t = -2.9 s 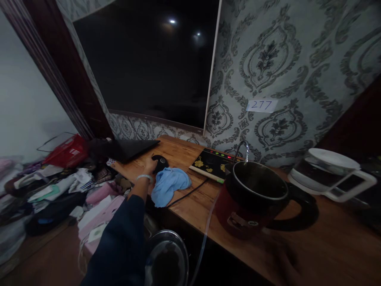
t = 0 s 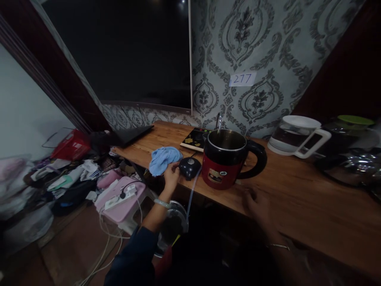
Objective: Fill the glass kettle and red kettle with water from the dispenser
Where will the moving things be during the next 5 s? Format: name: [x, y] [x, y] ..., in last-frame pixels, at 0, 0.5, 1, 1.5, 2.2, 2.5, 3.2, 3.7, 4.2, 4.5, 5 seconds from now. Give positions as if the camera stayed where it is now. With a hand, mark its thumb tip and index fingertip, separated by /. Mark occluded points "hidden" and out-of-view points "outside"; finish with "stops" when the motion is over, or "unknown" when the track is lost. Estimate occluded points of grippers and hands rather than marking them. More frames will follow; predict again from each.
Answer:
left hand: [178, 167]/[179, 164] [171, 161]/[163, 151] unknown

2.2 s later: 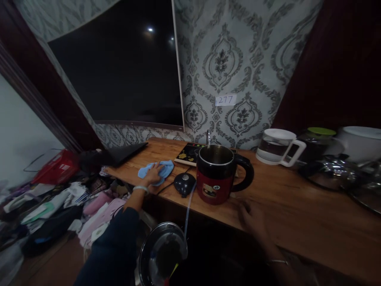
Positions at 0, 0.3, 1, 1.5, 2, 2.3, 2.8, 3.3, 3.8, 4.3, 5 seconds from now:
left hand: [159, 178]/[166, 168] [170, 182]/[171, 184] [173, 186]/[173, 186] [173, 187]/[174, 186] [173, 187]/[174, 185] [173, 186]/[175, 186] [176, 185]/[177, 190] [179, 183]/[177, 187] [182, 179]/[179, 186] [177, 182]/[175, 186] [178, 180]/[174, 187]

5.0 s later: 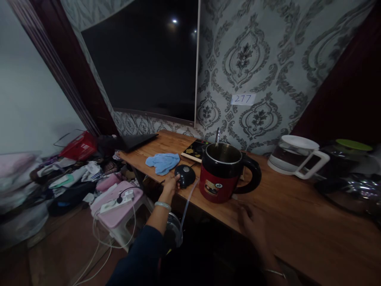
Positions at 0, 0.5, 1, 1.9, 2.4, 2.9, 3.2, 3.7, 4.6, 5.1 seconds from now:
left hand: [182, 173]/[177, 178] [182, 174]/[178, 176] [178, 174]/[175, 171] [177, 176]/[176, 173] [178, 172]/[179, 171] [178, 175]/[179, 172] [178, 175]/[179, 172] [178, 175]/[179, 173] [177, 174]/[179, 173] [210, 192]/[199, 172]
right hand: [242, 207]/[237, 204] [243, 207]/[237, 204] [240, 205]/[234, 202] [241, 204]/[235, 201] [241, 204]/[235, 202] [241, 205]/[235, 202] [241, 204]/[235, 202] [297, 201]/[287, 203] [230, 201]/[233, 193] [227, 202]/[232, 192]

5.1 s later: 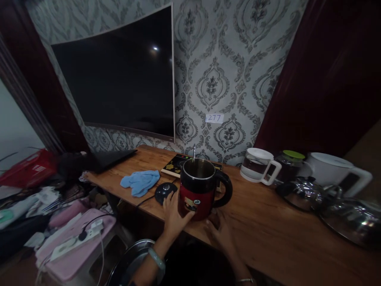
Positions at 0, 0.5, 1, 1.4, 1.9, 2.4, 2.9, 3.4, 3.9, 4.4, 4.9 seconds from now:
left hand: [191, 211]/[179, 191] [190, 208]/[180, 188] [190, 208]/[179, 186] [189, 206]/[181, 189] [170, 195]/[168, 196] [152, 191]/[152, 208] [164, 188]/[164, 182] [160, 200]/[157, 196] [161, 193]/[158, 193] [163, 190]/[159, 195] [158, 191]/[156, 193]
right hand: [208, 219]/[213, 208] [209, 220]/[211, 207] [210, 220]/[211, 208] [210, 220]/[212, 208] [220, 219]/[220, 212] [218, 218]/[219, 211] [217, 218]/[218, 211] [218, 220]/[219, 213] [217, 219]/[217, 216] [217, 217]/[215, 213] [216, 217]/[215, 213]

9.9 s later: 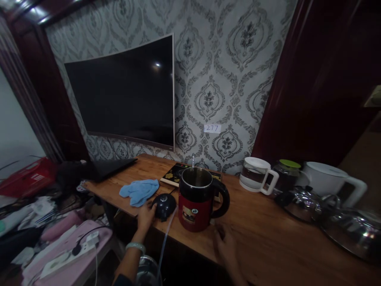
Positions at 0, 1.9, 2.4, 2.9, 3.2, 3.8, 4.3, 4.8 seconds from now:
right hand: [216, 228]/[215, 225] [216, 228]/[214, 224] [216, 229]/[214, 219] stops

